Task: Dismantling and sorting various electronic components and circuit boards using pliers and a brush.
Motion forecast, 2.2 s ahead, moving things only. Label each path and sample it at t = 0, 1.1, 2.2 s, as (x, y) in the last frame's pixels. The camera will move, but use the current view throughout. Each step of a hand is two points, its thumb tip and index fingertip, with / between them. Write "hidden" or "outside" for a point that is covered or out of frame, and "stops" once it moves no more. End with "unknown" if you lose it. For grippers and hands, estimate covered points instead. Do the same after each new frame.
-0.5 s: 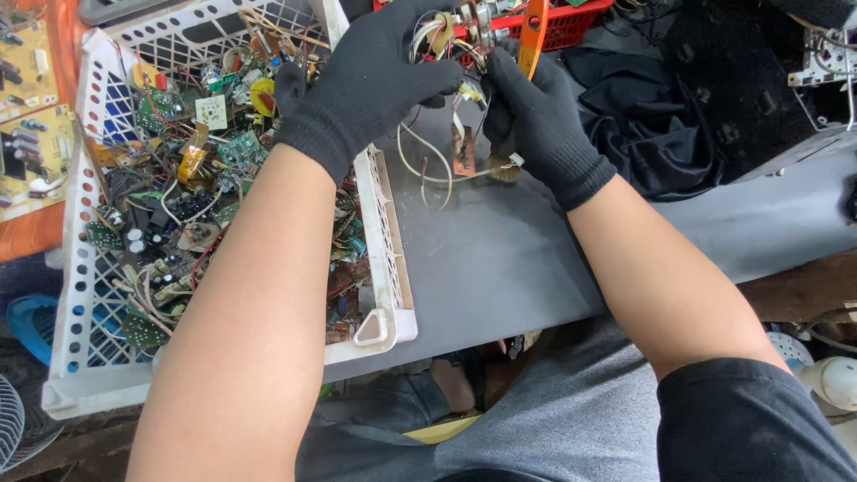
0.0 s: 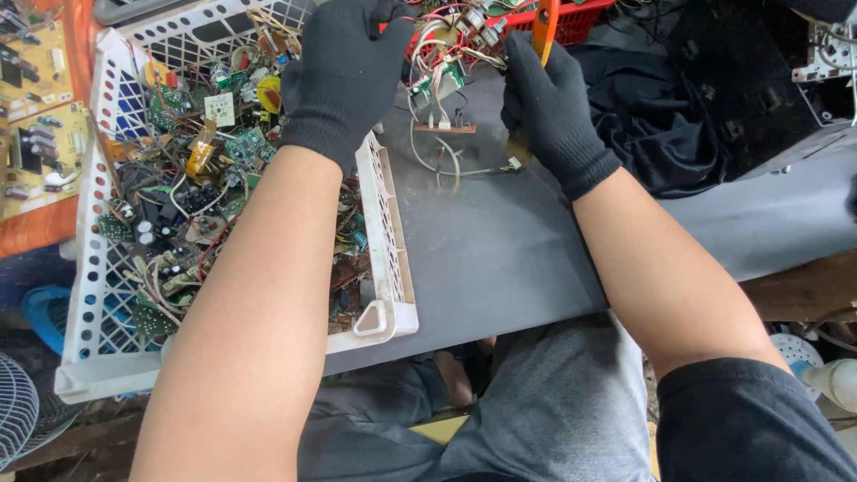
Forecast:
small circuit board assembly with dangling wires: (447, 64) (500, 72) (464, 107)
orange-handled brush: (542, 40) (558, 36) (510, 59)
left hand: (405, 15)/(398, 36) (493, 114)/(447, 93) (426, 98)/(454, 96)
right hand: (511, 42)/(526, 78) (532, 35)/(528, 58) (485, 63)/(494, 91)

